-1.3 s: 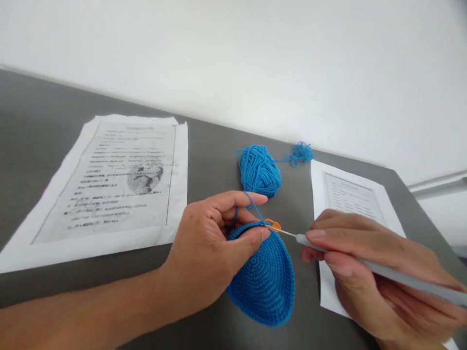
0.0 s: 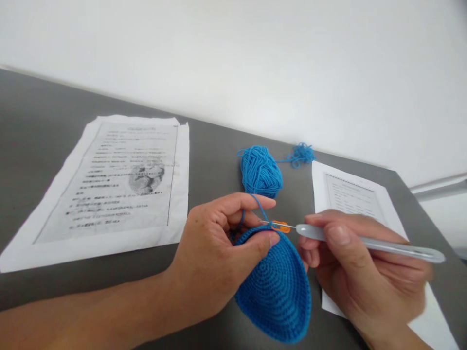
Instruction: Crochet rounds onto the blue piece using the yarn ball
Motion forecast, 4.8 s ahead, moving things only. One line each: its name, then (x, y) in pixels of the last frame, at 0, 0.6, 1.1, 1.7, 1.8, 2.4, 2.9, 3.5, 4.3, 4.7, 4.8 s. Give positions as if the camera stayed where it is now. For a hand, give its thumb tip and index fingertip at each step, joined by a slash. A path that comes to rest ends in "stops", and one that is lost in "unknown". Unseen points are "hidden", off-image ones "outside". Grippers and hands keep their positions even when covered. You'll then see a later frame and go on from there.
blue crocheted piece with orange stitch marker: (274, 286) (270, 284) (268, 276) (262, 256) (263, 258) (262, 258) (264, 275) (266, 290) (267, 289) (268, 278) (265, 271)
grey-handled crochet hook: (354, 241) (355, 240) (364, 256) (365, 296) (366, 306) (321, 301) (346, 249) (355, 244) (378, 254) (378, 291) (377, 303)
left hand: (278, 232)/(275, 208) (278, 232)/(272, 209) (271, 227)/(270, 207) (254, 219)/(270, 209) (252, 220)/(270, 209) (263, 217)/(266, 200) (283, 240)/(275, 212) (292, 244)/(276, 208) (289, 239)/(275, 209) (276, 233)/(274, 205) (270, 229)/(273, 204)
right hand: (325, 226)/(312, 219) (333, 233)/(315, 223) (330, 249)/(319, 231) (308, 255)/(296, 256) (302, 254)/(293, 256) (281, 261)/(277, 263) (314, 239)/(304, 220) (336, 238)/(312, 225) (342, 245)/(326, 233) (310, 265)/(300, 254) (307, 265)/(298, 259)

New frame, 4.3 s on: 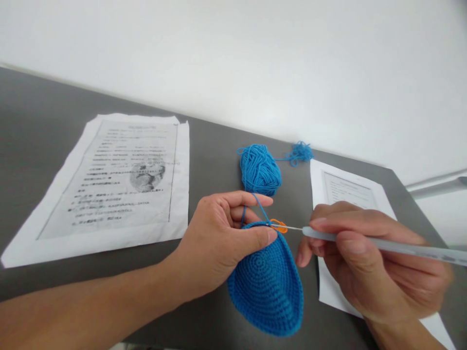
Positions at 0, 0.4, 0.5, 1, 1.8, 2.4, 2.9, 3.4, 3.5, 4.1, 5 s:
blue crocheted piece with orange stitch marker: (266, 280) (266, 270) (264, 263) (262, 250) (266, 266) (261, 268) (259, 264) (255, 259) (256, 255) (250, 241) (241, 252)
grey-handled crochet hook: (369, 243) (368, 277) (367, 288) (341, 291) (339, 267) (321, 300) (311, 288) (302, 278) (300, 275) (313, 282) (383, 289)
left hand: (286, 233)/(273, 205) (274, 227)/(272, 201) (269, 224)/(272, 200) (254, 211)/(266, 194) (295, 235)/(283, 200) (308, 219)/(284, 193) (304, 217)/(280, 190) (302, 215)/(279, 189) (295, 221)/(279, 189) (276, 199)/(267, 178) (273, 218)/(280, 212)
right hand: (336, 236)/(320, 225) (306, 257)/(296, 244) (304, 256)/(294, 249) (285, 245)/(281, 248) (289, 245)/(304, 239) (288, 255)/(278, 241) unknown

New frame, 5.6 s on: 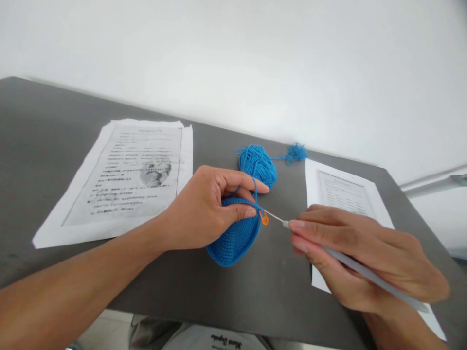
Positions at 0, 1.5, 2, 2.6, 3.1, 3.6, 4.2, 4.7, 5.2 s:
blue crocheted piece with orange stitch marker: (233, 235) (230, 244) (239, 238) (251, 232) (247, 227) (240, 228) (235, 241) (228, 239) (223, 235)
grey-handled crochet hook: (343, 259) (358, 253) (318, 211) (304, 209) (287, 237) (292, 233) (286, 250) (309, 237) (326, 241)
left hand: (257, 210)/(269, 192) (263, 220)/(272, 210) (269, 210)/(273, 198) (276, 198)/(271, 181) (277, 196)/(256, 157) (266, 198)/(255, 150) (283, 207)/(266, 154) (272, 211)/(264, 159) (263, 211)/(264, 162)
right hand: (292, 235)/(285, 233) (298, 238)/(295, 234) (312, 198)/(305, 205) (308, 199)/(287, 196) (273, 224)/(259, 200) (277, 230)/(268, 205) (268, 237)/(277, 215) (283, 235)/(288, 217) (295, 235)/(295, 216)

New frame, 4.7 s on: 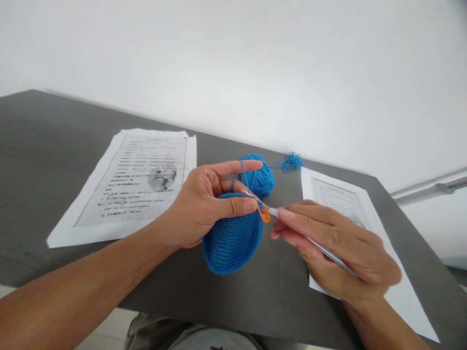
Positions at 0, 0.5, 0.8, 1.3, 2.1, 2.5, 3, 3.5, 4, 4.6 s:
blue crocheted piece with orange stitch marker: (232, 236) (227, 234) (224, 232) (215, 238) (213, 240) (236, 232) (246, 243) (245, 248) (245, 249) (246, 242)
grey-handled crochet hook: (301, 231) (315, 236) (314, 233) (318, 242) (323, 235) (297, 207) (291, 208) (295, 212) (317, 223) (322, 228)
left hand: (270, 210)/(262, 167) (263, 212)/(263, 169) (262, 212)/(263, 175) (258, 216)/(267, 186) (261, 219)/(267, 194) (266, 209)/(264, 181) (267, 219)/(258, 178) (270, 220)/(257, 179) (270, 214)/(257, 180) (266, 211)/(256, 176)
right hand: (280, 233)/(282, 212) (291, 234)/(288, 214) (295, 237)/(290, 214) (298, 243)/(288, 227) (307, 240)/(299, 222) (301, 202)/(290, 199) (291, 203)/(283, 196) (291, 210)/(284, 200) (304, 223)/(296, 211) (297, 224)/(289, 209)

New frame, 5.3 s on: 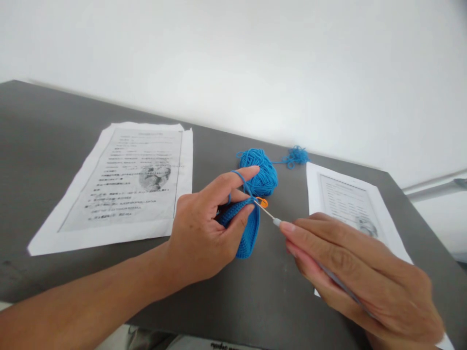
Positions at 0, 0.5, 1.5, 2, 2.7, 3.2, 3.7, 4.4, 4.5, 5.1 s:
blue crocheted piece with orange stitch marker: (246, 231) (253, 248) (244, 249) (236, 234) (229, 246) (223, 246) (234, 241) (239, 237) stops
grey-handled crochet hook: (322, 249) (311, 252) (280, 241) (293, 250) (342, 264) (336, 266) (312, 220) (286, 245) (289, 249) (284, 248)
left hand: (255, 202)/(257, 172) (273, 219)/(264, 175) (274, 218)/(258, 170) (258, 202)/(250, 165) (260, 219)/(265, 180) (254, 224)/(266, 189) (264, 211)/(267, 179) (277, 207)/(264, 173) (279, 211)/(269, 175) (274, 207)/(264, 168)

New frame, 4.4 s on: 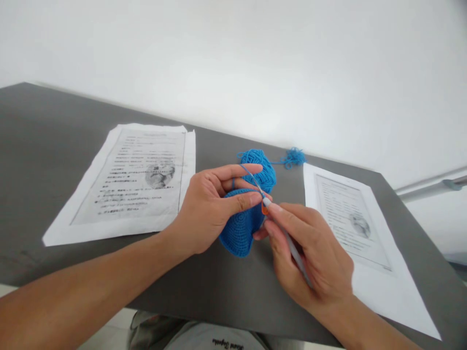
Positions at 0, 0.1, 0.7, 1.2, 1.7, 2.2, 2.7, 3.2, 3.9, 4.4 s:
blue crocheted piece with orange stitch marker: (241, 227) (238, 228) (241, 229) (228, 235) (225, 230) (221, 228) (214, 232) (215, 239) (250, 238) (250, 245)
grey-handled crochet hook: (282, 231) (285, 234) (281, 234) (302, 230) (318, 228) (315, 232) (317, 240) (333, 238) (291, 204) (293, 207)
left hand: (275, 198)/(263, 170) (276, 201)/(267, 171) (272, 199)/(263, 165) (273, 210)/(272, 176) (267, 207)/(267, 181) (259, 209)/(265, 187) (256, 218)/(263, 200) (262, 224)/(265, 208) (277, 209)/(266, 185) (277, 213)/(265, 185)
right hand: (267, 227)/(262, 205) (268, 230)/(263, 210) (264, 223)/(257, 207) (280, 227)/(283, 208) (293, 230)/(298, 211) (297, 232)/(294, 218) (300, 240)/(290, 231) (310, 241)/(305, 224) (290, 200)/(283, 194) (292, 202)/(285, 197)

